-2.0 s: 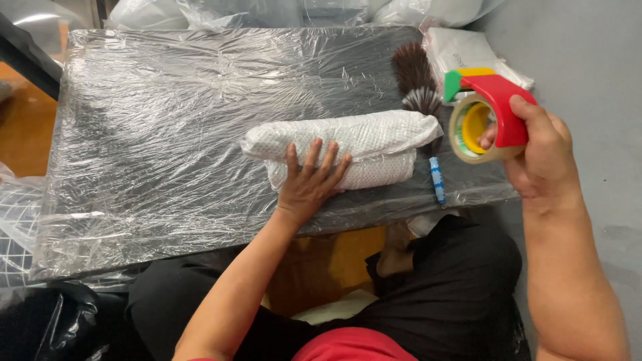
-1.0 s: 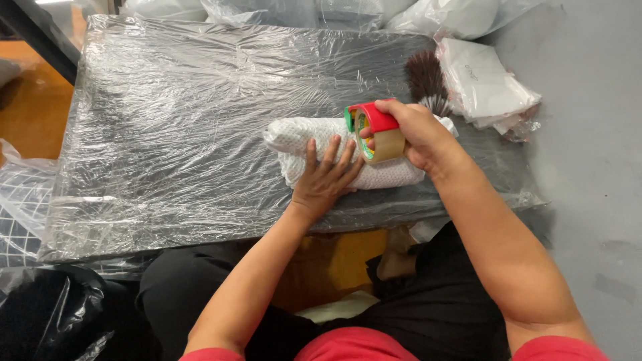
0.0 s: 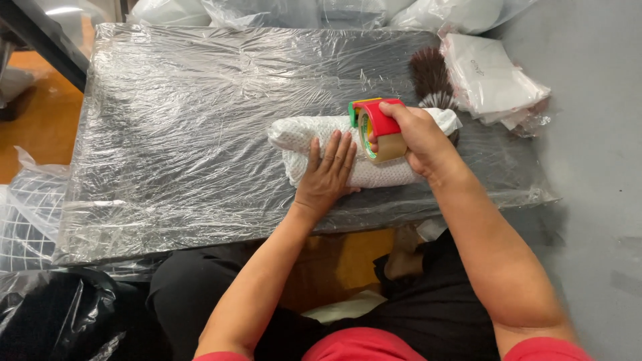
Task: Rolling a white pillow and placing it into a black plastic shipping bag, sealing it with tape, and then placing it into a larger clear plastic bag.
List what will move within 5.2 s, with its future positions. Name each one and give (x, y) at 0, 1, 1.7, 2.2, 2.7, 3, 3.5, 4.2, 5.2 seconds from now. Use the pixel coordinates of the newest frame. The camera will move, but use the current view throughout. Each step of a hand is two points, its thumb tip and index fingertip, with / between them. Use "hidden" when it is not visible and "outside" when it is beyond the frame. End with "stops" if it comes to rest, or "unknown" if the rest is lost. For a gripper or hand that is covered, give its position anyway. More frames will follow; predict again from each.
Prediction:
red and yellow tape dispenser: (379, 128) (378, 164) (385, 241) (376, 243) (375, 241) (372, 239) (371, 249) (512, 157) (503, 157)
bundle of rolled white pillows: (356, 150) (358, 146) (362, 152) (363, 154) (365, 154) (362, 156) (364, 156) (364, 159) (365, 162)
left hand: (364, 184)/(355, 142) (360, 178)/(352, 134) (355, 187)/(352, 136) (360, 192)/(351, 139) (365, 201)/(355, 145) (367, 200)/(354, 146) (371, 197)/(354, 149) (366, 202)/(355, 147) (358, 199)/(359, 152)
right hand: (387, 102)/(383, 116) (379, 159)/(374, 166) (391, 261)/(384, 245) (381, 259)/(374, 246) (378, 248)/(370, 246) (375, 246)/(368, 246) (378, 256)/(369, 250) (499, 171)/(517, 169) (354, 139)/(364, 127)

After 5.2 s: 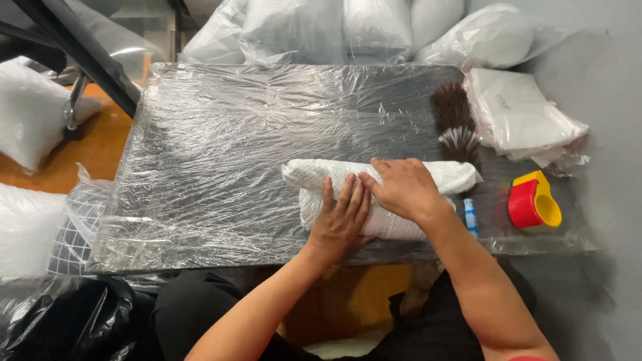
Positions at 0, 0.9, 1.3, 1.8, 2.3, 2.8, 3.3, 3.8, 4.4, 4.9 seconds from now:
bundle of rolled white pillows: (376, 198) (387, 190) (390, 195) (368, 185) (357, 189) (362, 190) (356, 188) stops
left hand: (370, 234)/(369, 188) (351, 220)/(335, 200) (349, 203)/(354, 210) (339, 184)/(339, 207) (346, 166)/(312, 174) (369, 173)/(330, 174) (350, 162)/(325, 178) (353, 168)/(323, 177) (342, 164)/(314, 168) (347, 173)/(312, 169)
right hand: (363, 175)/(376, 163) (422, 187)/(415, 183) (417, 193)/(419, 179) (390, 189)/(397, 177) (384, 178)/(390, 190) (363, 185)/(398, 166) (391, 161)/(407, 163) (377, 147)/(379, 148) (378, 160)/(390, 154) (370, 188)/(384, 168)

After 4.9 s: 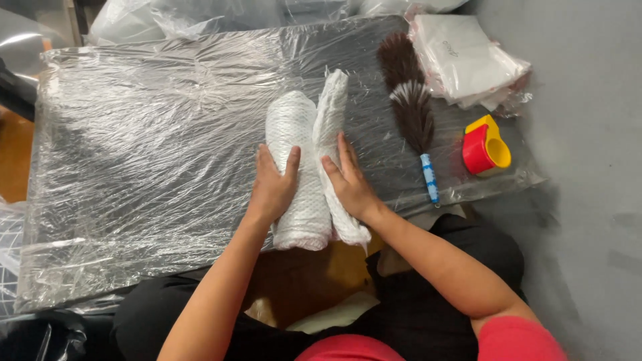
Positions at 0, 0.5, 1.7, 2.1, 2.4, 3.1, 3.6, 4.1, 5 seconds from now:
bundle of rolled white pillows: (312, 165) (399, 159) (392, 163) (402, 164) (398, 158) (255, 218) stops
black plastic shipping bag: hidden (554, 299) (492, 333) (507, 331) (487, 333) outside (319, 127) (279, 132) (224, 123)
left hand: (297, 148)/(262, 148) (343, 195)/(296, 147) (317, 170)/(304, 138) (324, 171)/(308, 139) (325, 174)/(301, 139) (315, 167)/(294, 137) (300, 190)/(271, 127) (230, 151)/(186, 98) (292, 172)/(292, 162)
right hand: (325, 160)/(339, 136) (381, 165)/(366, 158) (461, 304)/(465, 307) (486, 295)/(489, 295) (494, 306)/(498, 306) (421, 200)/(425, 184) (275, 198)/(278, 202) (274, 226)/(276, 227) (311, 147)/(318, 120)

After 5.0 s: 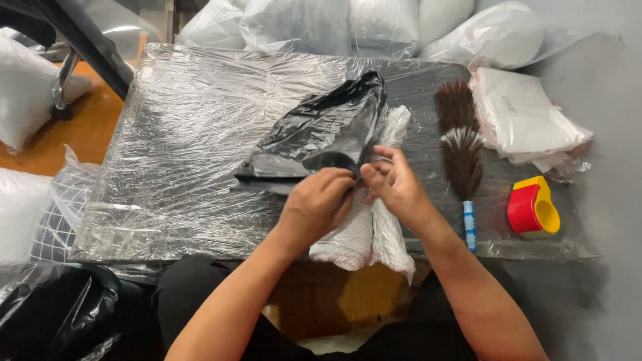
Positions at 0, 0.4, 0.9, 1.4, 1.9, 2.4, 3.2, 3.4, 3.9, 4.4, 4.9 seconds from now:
bundle of rolled white pillows: (366, 211) (366, 211) (366, 211) (366, 211) (353, 203) (382, 201) (397, 197) (399, 215) (345, 263) (344, 243) (343, 227)
black plastic shipping bag: (321, 135) (333, 147) (336, 148) (333, 136) (284, 122) (275, 122) (280, 132) (277, 129) (275, 141) (276, 132) (305, 117)
left hand: (352, 190)/(355, 181) (342, 183)/(334, 160) (333, 169)/(327, 169) (319, 175)/(315, 154) (280, 136)/(281, 126) (279, 136)/(280, 128) (292, 139)/(290, 132) (292, 139)/(290, 132) (300, 157)/(303, 145) (299, 159)/(303, 146) (332, 177)/(336, 162)
right hand: (369, 171)/(379, 147) (388, 144)/(388, 132) (383, 138)/(393, 125) (388, 161)/(387, 139) (347, 180)/(393, 131) (407, 189)/(428, 163) (434, 188)/(439, 175) (460, 232)/(421, 174) (385, 285)/(368, 200) (365, 257)/(381, 173) (345, 231)/(387, 153)

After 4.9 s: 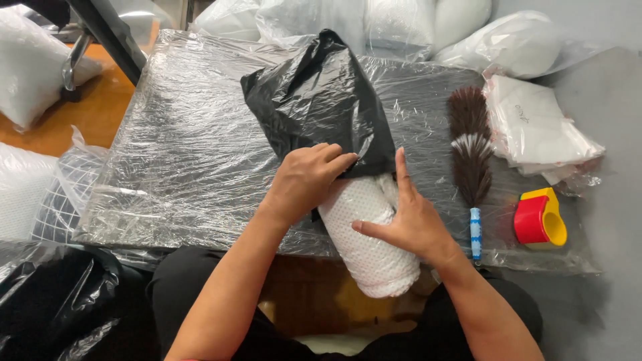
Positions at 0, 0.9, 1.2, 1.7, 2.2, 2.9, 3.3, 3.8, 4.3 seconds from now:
bundle of rolled white pillows: (361, 219) (353, 205) (339, 215) (361, 183) (356, 176) (350, 167) (359, 173) stops
black plastic shipping bag: (321, 110) (357, 85) (354, 96) (391, 122) (373, 134) (349, 133) (351, 135) stops
left hand: (344, 172)/(350, 157) (354, 188)/(307, 111) (351, 198)/(303, 124) (355, 221)/(322, 149) (358, 220)/(313, 160) (331, 145)/(312, 153) (343, 166)/(308, 158) (342, 186)/(305, 181) (348, 183)/(316, 180)
right hand: (354, 227)/(399, 152) (339, 215)/(409, 154) (372, 215)/(401, 170) (415, 193)/(431, 180) (379, 204)/(390, 181) (376, 177)/(387, 183) (377, 200)/(396, 171) (389, 213)/(402, 182) (389, 204)/(402, 177)

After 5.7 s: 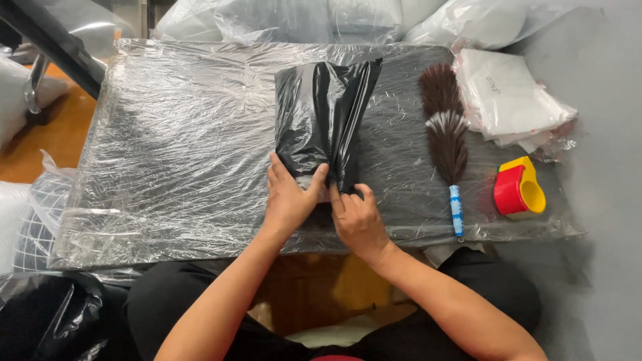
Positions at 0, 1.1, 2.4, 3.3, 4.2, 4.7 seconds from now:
bundle of rolled white pillows: (317, 160) (325, 157) (322, 158) (312, 156) (324, 149) (325, 156)
black plastic shipping bag: (321, 122) (329, 122) (341, 139) (328, 138) (336, 112) (328, 121)
black plastic shipping bag: hidden hidden outside outside outside (514, 355)
left hand: (326, 168)/(273, 157) (315, 179)/(276, 155) (325, 162)/(300, 168) (316, 161)/(281, 171) (333, 176)/(286, 150) (345, 185)/(280, 147)
right hand: (336, 202)/(329, 182) (343, 174)/(364, 154) (517, 332)/(518, 334) outside outside (572, 349)/(577, 360)

